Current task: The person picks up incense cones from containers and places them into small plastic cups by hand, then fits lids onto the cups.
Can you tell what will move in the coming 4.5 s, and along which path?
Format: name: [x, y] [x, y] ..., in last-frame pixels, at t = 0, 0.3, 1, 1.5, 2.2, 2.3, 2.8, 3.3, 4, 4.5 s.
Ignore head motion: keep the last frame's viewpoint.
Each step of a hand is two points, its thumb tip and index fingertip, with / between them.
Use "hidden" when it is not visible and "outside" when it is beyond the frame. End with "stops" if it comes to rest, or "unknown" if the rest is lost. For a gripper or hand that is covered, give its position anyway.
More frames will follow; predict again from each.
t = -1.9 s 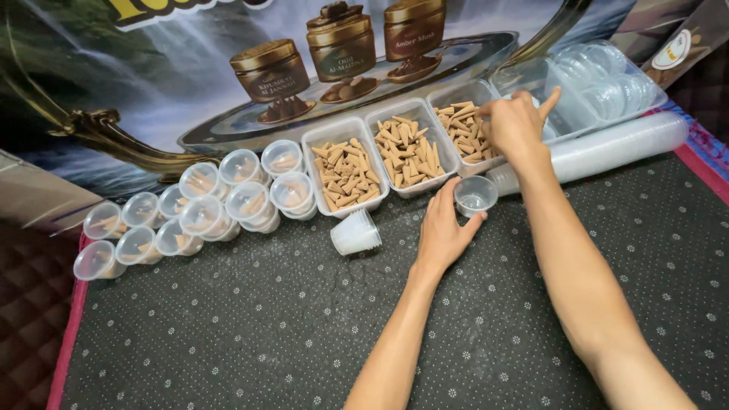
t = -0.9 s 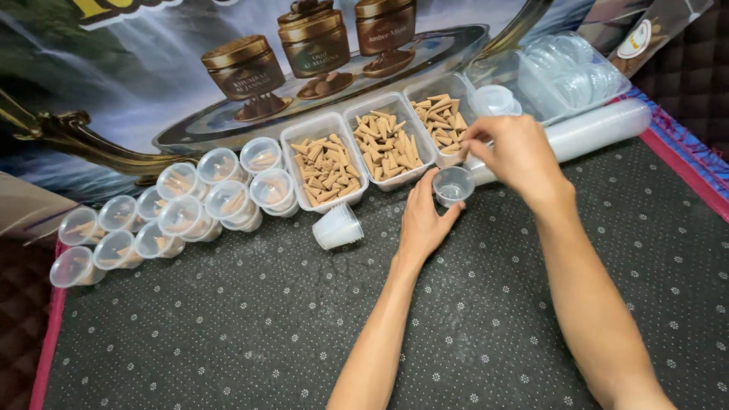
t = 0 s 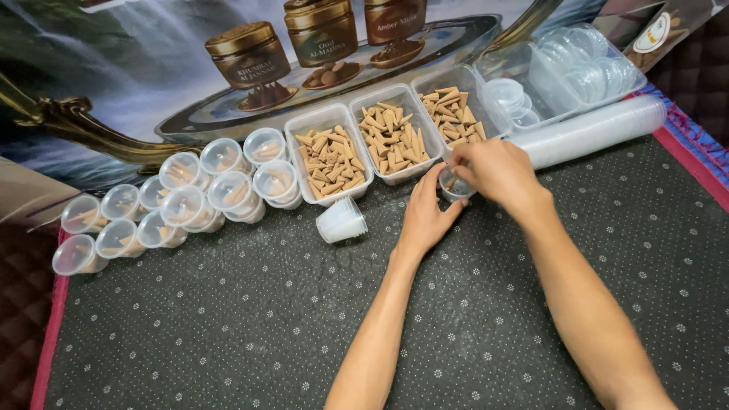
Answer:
small clear plastic cup: [454, 184] [460, 182] [459, 182] [462, 183] [453, 183] [453, 184] [460, 182] [460, 181] [454, 182] [485, 185]
tan incense cone: hidden hidden hidden [469, 152] [462, 169] [461, 171] [457, 183] stops
left hand: [464, 204]/[444, 163] [464, 204]/[444, 163] [464, 202]/[443, 166] [466, 204]/[445, 164] [465, 204]/[445, 165] [464, 204]/[444, 164] [464, 205]/[444, 165] [464, 204]/[444, 164] [464, 203]/[444, 163] [495, 204]/[470, 164]
right hand: [462, 171]/[459, 171] [469, 115]/[465, 111] [462, 92]/[455, 92] [468, 154]/[471, 144] [461, 180]/[464, 177] [462, 180]/[465, 177] [473, 113]/[472, 103] [458, 91]/[459, 95] [469, 186]/[465, 176] [500, 183]/[496, 185]

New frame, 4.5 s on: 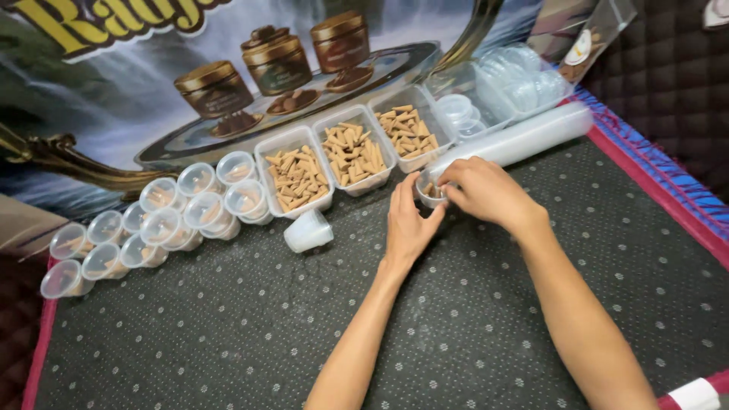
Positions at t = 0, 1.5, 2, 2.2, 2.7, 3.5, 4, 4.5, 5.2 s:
small clear plastic cup: [432, 190] [502, 187] [497, 185] stops
round clear plastic lid: [453, 108] [448, 110] [455, 94] [481, 95] [512, 189] [493, 190] [498, 200] [506, 196] [492, 197]
tan incense cone: [439, 190] [496, 186] stops
left hand: [443, 207]/[418, 172] [509, 213]/[485, 179] [502, 208]/[478, 174] [494, 206]/[469, 175] [484, 199]/[476, 186] [476, 192]/[483, 193] [482, 195]/[493, 193] [505, 216]/[502, 205] [469, 189]/[481, 199]
right hand: [445, 188]/[444, 190] [442, 121]/[443, 94] [449, 115]/[458, 80] [468, 121]/[487, 70] [496, 208]/[516, 169] [509, 196]/[510, 173] [514, 193]/[502, 189] [523, 187]/[505, 195] [510, 196]/[491, 201]

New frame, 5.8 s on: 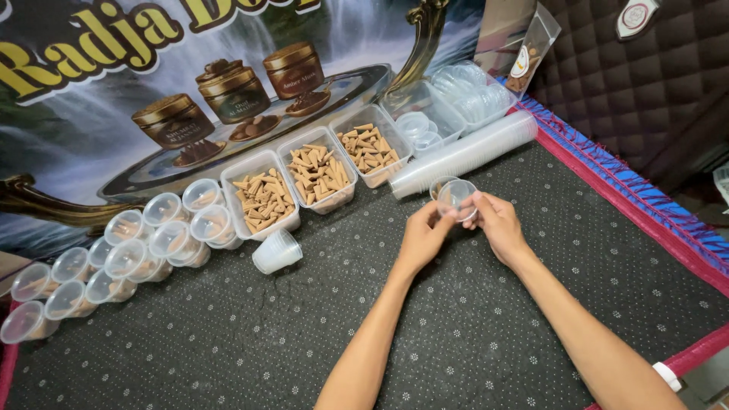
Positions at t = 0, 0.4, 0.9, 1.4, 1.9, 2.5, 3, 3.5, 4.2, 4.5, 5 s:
round clear plastic lid: [459, 200] [444, 199] [451, 215] [448, 197] [450, 207] [452, 202] [452, 216] [463, 204] [452, 212] [456, 200] [447, 199]
left hand: [457, 215]/[456, 212] [425, 195]/[435, 199] [437, 199]/[447, 209] [433, 197]/[440, 207] [432, 196]/[441, 211] [434, 202]/[444, 211] [434, 198]/[446, 212] [460, 216]/[458, 214] [435, 198]/[448, 195] [452, 204]/[453, 198] [425, 193]/[438, 199]
right hand: [476, 195]/[459, 203] [461, 207]/[448, 215] [464, 203]/[455, 216] [464, 202]/[453, 218] [468, 201]/[454, 213] [471, 202]/[459, 215] [465, 206]/[452, 218] [478, 195]/[466, 206] [464, 201]/[452, 213] [472, 194]/[460, 206] [465, 202]/[452, 213]

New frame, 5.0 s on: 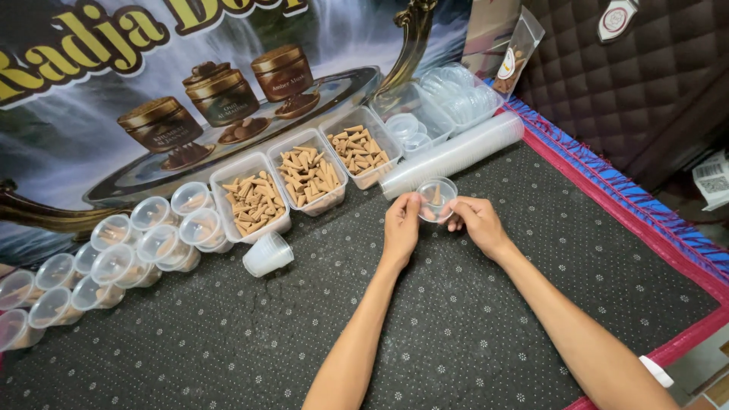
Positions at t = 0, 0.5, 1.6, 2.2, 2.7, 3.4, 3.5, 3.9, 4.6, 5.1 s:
round clear plastic lid: [435, 200] [443, 218] [441, 217] [434, 201] [443, 214] [437, 211] [442, 217] [445, 201] [441, 214] [432, 203]
left hand: [414, 195]/[426, 201] [425, 200]/[439, 208] [426, 200]/[436, 213] [414, 197]/[425, 199] [427, 201]/[438, 204] [416, 198]/[428, 199] [422, 201]/[434, 203] [432, 206]/[434, 211] [424, 202]/[434, 209] [410, 196]/[423, 201]

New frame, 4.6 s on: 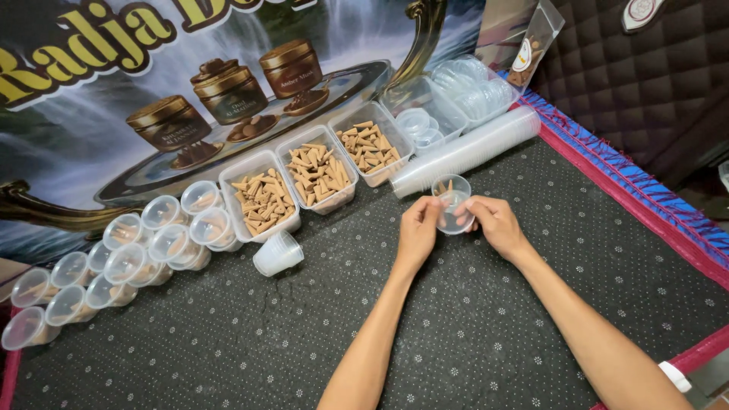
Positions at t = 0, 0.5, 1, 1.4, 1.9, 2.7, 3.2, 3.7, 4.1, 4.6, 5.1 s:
round clear plastic lid: [453, 212] [445, 200] [459, 217] [496, 176] [454, 194] [449, 192] [452, 191] [450, 194] stops
left hand: [436, 200]/[447, 207] [422, 194]/[435, 199] [443, 203]/[454, 211] [452, 215]/[446, 202] [452, 213]/[451, 201] [448, 207]/[443, 191] [447, 207]/[445, 193] [443, 204]/[438, 191] [437, 200]/[431, 180] [448, 206]/[432, 181] [438, 204]/[427, 180]
right hand: [468, 202]/[455, 212] [458, 212]/[449, 226] [466, 201]/[452, 208] [518, 174]/[504, 164] [465, 200]/[458, 184] [458, 207]/[448, 188] [453, 208]/[452, 176] [452, 212]/[450, 179] [466, 199]/[453, 181] [450, 216]/[451, 180] [467, 200]/[451, 186]

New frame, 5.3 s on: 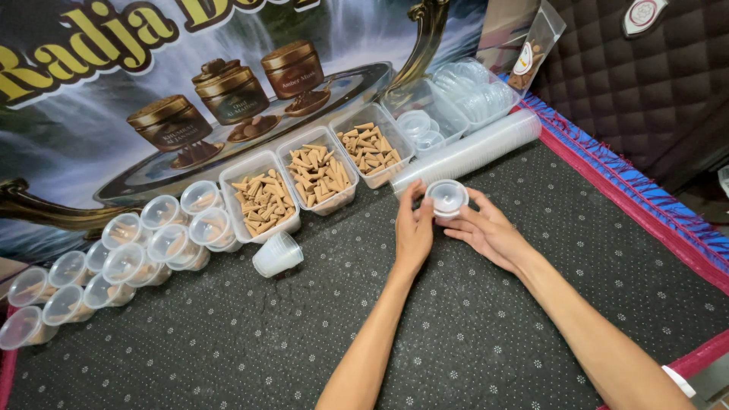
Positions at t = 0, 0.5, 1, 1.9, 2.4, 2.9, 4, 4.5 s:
left hand: [429, 198]/[420, 180] [440, 205]/[430, 185] [437, 205]/[429, 182] [443, 206]/[430, 182] [432, 199]/[429, 185] [442, 208]/[430, 184] stops

